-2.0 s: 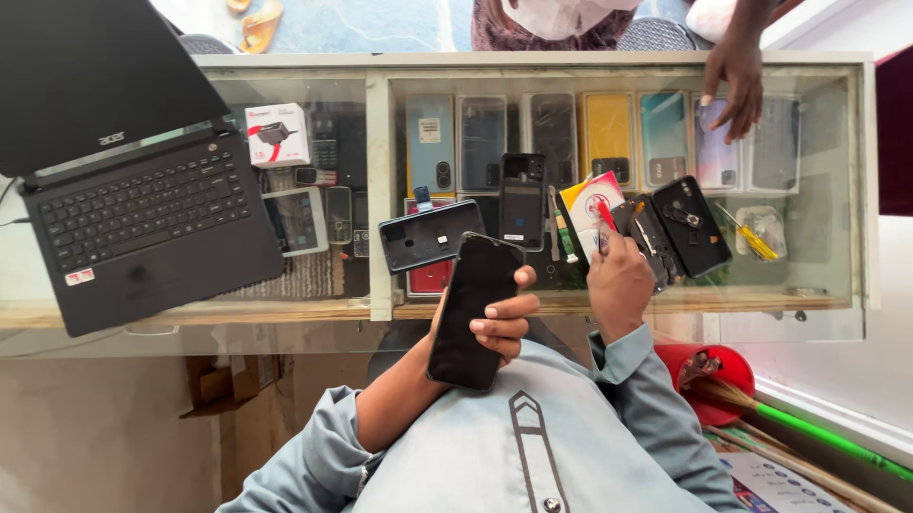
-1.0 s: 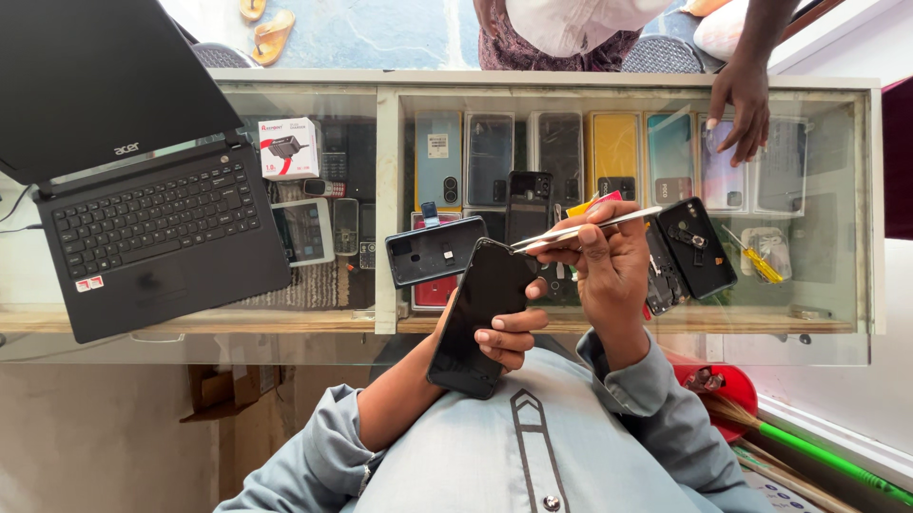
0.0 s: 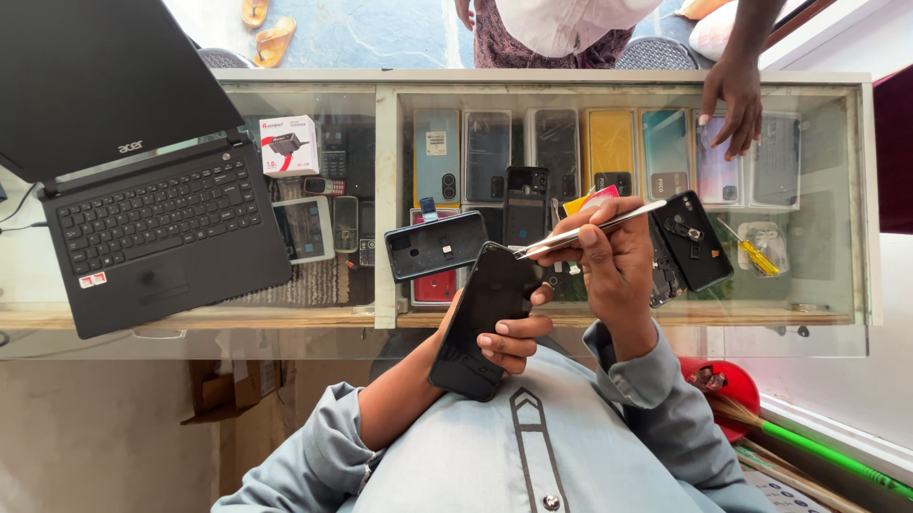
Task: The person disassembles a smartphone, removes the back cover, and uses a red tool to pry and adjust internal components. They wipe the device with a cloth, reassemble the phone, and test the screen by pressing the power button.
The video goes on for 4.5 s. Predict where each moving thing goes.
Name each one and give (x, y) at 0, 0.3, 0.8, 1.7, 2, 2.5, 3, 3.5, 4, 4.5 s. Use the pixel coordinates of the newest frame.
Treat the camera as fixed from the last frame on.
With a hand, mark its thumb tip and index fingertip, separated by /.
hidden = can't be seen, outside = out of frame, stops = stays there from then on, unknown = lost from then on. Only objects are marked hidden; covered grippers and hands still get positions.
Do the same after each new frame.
black smartphone with exposed battery: (485, 322) (472, 364) (458, 425) (449, 283) (473, 256) (507, 247) (499, 299) (486, 334) (486, 362) (373, 369)
metal tweezers: (591, 229) (579, 268) (568, 322) (543, 204) (563, 179) (595, 167) (595, 204) (649, 248) hidden hidden
red plastic pry tool: (641, 238) (641, 238) (641, 238) (641, 238) (641, 238) (641, 238) (641, 238) (641, 238) (618, 250) (482, 285)
left hand: (501, 258)/(529, 303) (488, 298)/(516, 345) (477, 353)/(505, 410) (481, 247)/(488, 256) (506, 220)/(512, 228) (539, 211)/(547, 219) (527, 261)/(540, 271) (492, 279)/(521, 302) (499, 302)/(526, 343) (389, 307)/(410, 357)
right hand: (590, 228)/(596, 216) (580, 266)/(586, 252) (571, 322)/(580, 308) (541, 198)/(552, 192) (564, 171)/(572, 166) (595, 161)/(604, 156) (591, 196)/(600, 190) (634, 257)/(647, 223) (606, 249)/(618, 235) (496, 287)/(483, 270)

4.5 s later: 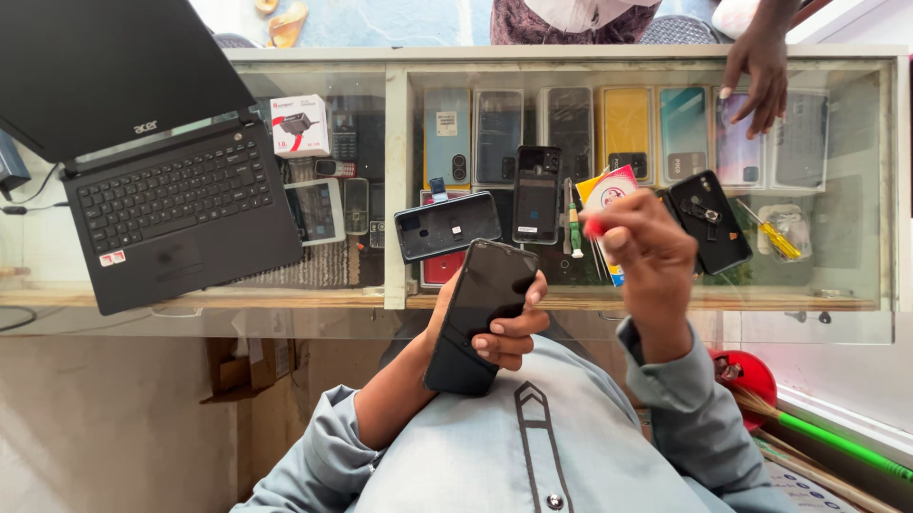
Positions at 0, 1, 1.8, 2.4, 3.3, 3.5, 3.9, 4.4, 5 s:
black smartphone with exposed battery: (481, 316) (399, 269) (367, 229) (366, 281) (307, 244) (321, 234) (335, 237) (327, 248) (334, 238)
red plastic pry tool: (598, 228) (430, 205) (437, 137) (391, 221) (365, 147) (365, 156) (382, 174) (371, 177) (358, 178)
left hand: (494, 252)/(524, 302) (420, 196)/(436, 249) (383, 165)/(396, 216) (386, 213)/(398, 266) (329, 191)/(337, 232) (346, 190)/(354, 224) (361, 182)/(368, 230) (353, 206)/(360, 241) (338, 182)/(387, 212)
right hand: (607, 233)/(591, 216) (439, 210)/(446, 199) (439, 140)/(447, 136) (403, 225)/(403, 216) (383, 143)/(390, 142) (378, 156)/(383, 155) (380, 181)/(389, 179) (374, 178)/(386, 176) (389, 188)/(382, 180)

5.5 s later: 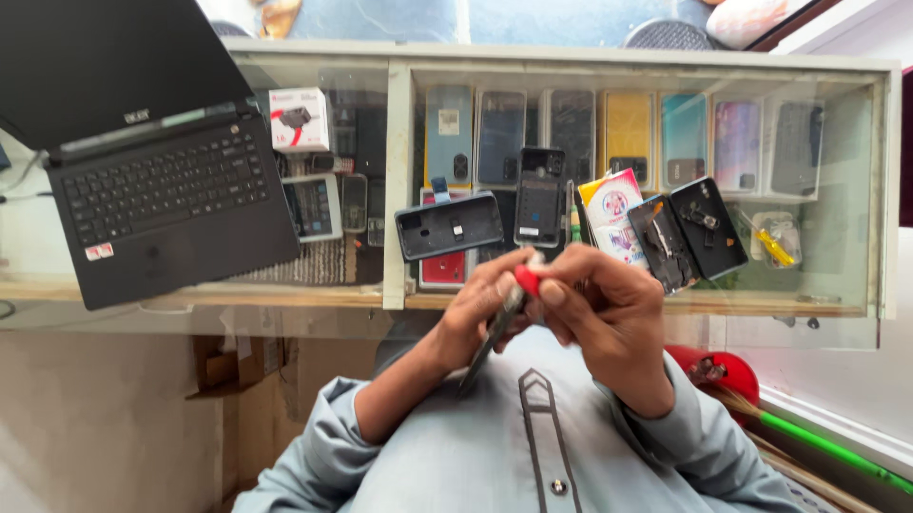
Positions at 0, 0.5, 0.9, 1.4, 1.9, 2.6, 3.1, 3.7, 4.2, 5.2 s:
black smartphone with exposed battery: (494, 333) (495, 308) (493, 316) (500, 314) (502, 332) (461, 325) (483, 326) (435, 299) (439, 312) (441, 319)
red plastic pry tool: (529, 281) (589, 241) (526, 271) (552, 244) (529, 277) (548, 253) (504, 253) (550, 209) (508, 264) (568, 185)
left hand: (502, 276)/(543, 278) (494, 266)/(522, 285) (499, 264)/(537, 272) (500, 270)/(532, 285) (503, 285)/(546, 269) (460, 270)/(489, 301) (492, 267)/(516, 301) (446, 252)/(464, 283) (453, 254)/(473, 298) (445, 255)/(472, 290)
right hand: (552, 282)/(542, 280) (604, 240)/(595, 238) (542, 269)/(534, 267) (565, 247)/(558, 243) (549, 280)/(547, 287) (553, 265)/(550, 263) (520, 257)/(521, 259) (546, 214)/(548, 210) (470, 264)/(467, 258) (511, 198)/(545, 149)

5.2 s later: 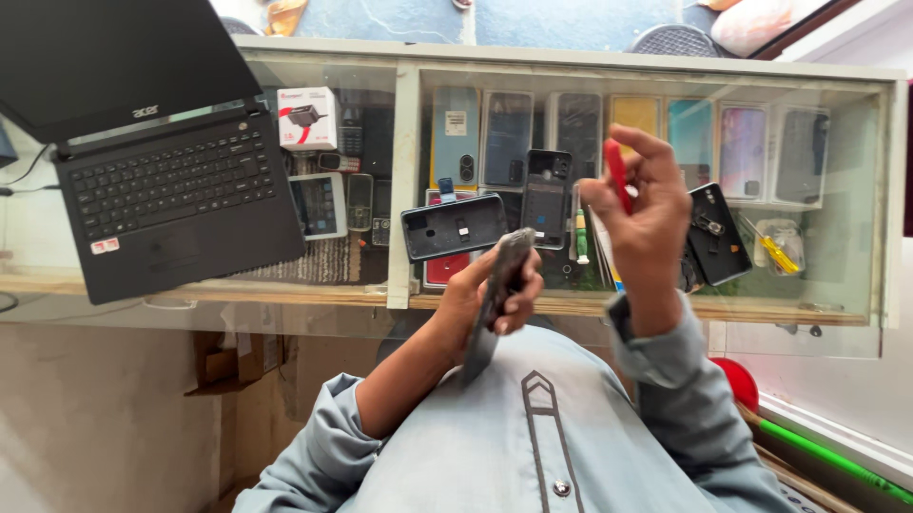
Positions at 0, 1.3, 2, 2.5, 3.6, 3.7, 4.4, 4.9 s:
black smartphone with exposed battery: (496, 304) (443, 329) (414, 319) (456, 295) (624, 136) (663, 141) (620, 199) (578, 174)
red plastic pry tool: (618, 174) (548, 296) (524, 298) (588, 211) (653, 196) stops
left hand: (502, 239)/(528, 275) (435, 299)/(453, 272) (421, 288)/(437, 280) (448, 264)/(462, 263) (588, 143)/(590, 126) (623, 150)/(627, 133) (590, 229)/(608, 159) (543, 196)/(606, 150)
right hand: (576, 180)/(612, 131) (491, 282)/(490, 266) (470, 285)/(471, 263) (587, 220)/(598, 193) (731, 270)/(710, 275) (777, 271)/(753, 272) (696, 327)/(666, 322) (665, 361)/(650, 334)

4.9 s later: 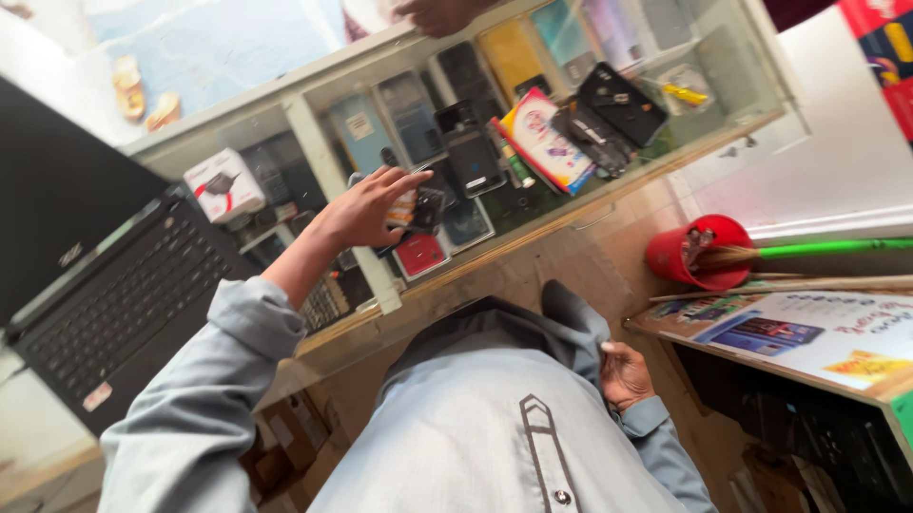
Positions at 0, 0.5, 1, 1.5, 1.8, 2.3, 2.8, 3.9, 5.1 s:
black smartphone with exposed battery: (405, 208) (462, 53) stops
left hand: (402, 233)/(433, 164) (623, 320)/(650, 262) (779, 497)/(747, 482) outside outside outside outside outside outside
right hand: (595, 324)/(573, 303) (634, 351)/(634, 337) outside outside outside outside outside outside unknown

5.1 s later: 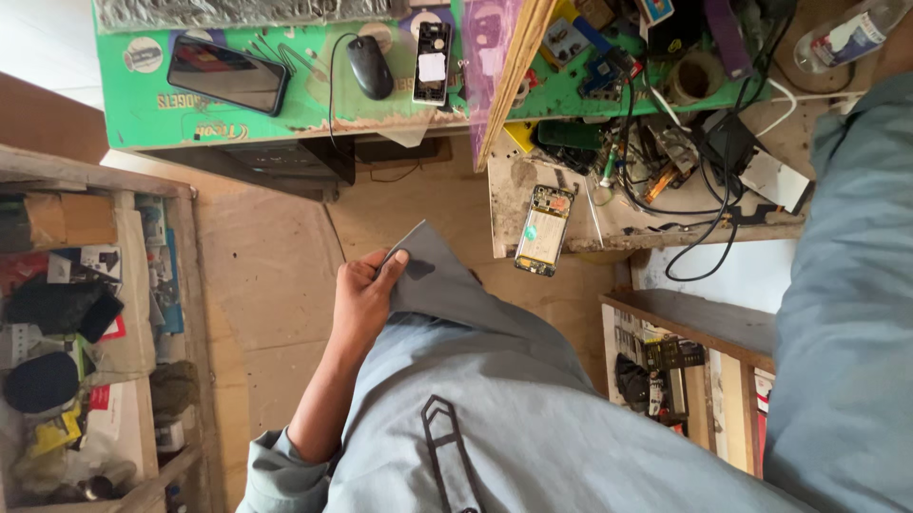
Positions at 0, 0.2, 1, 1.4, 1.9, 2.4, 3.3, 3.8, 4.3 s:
metal tweezers: (593, 211) (593, 211) (656, 209) (341, 198) (83, 253) outside outside outside outside
clear spray bottle with white nozzle: (781, 91) (848, 32) hidden hidden hidden hidden hidden hidden hidden
left hand: (404, 253)/(410, 272) (410, 244)/(422, 257) (267, 252)/(289, 263) (63, 311)/(94, 306) outside outside outside outside outside

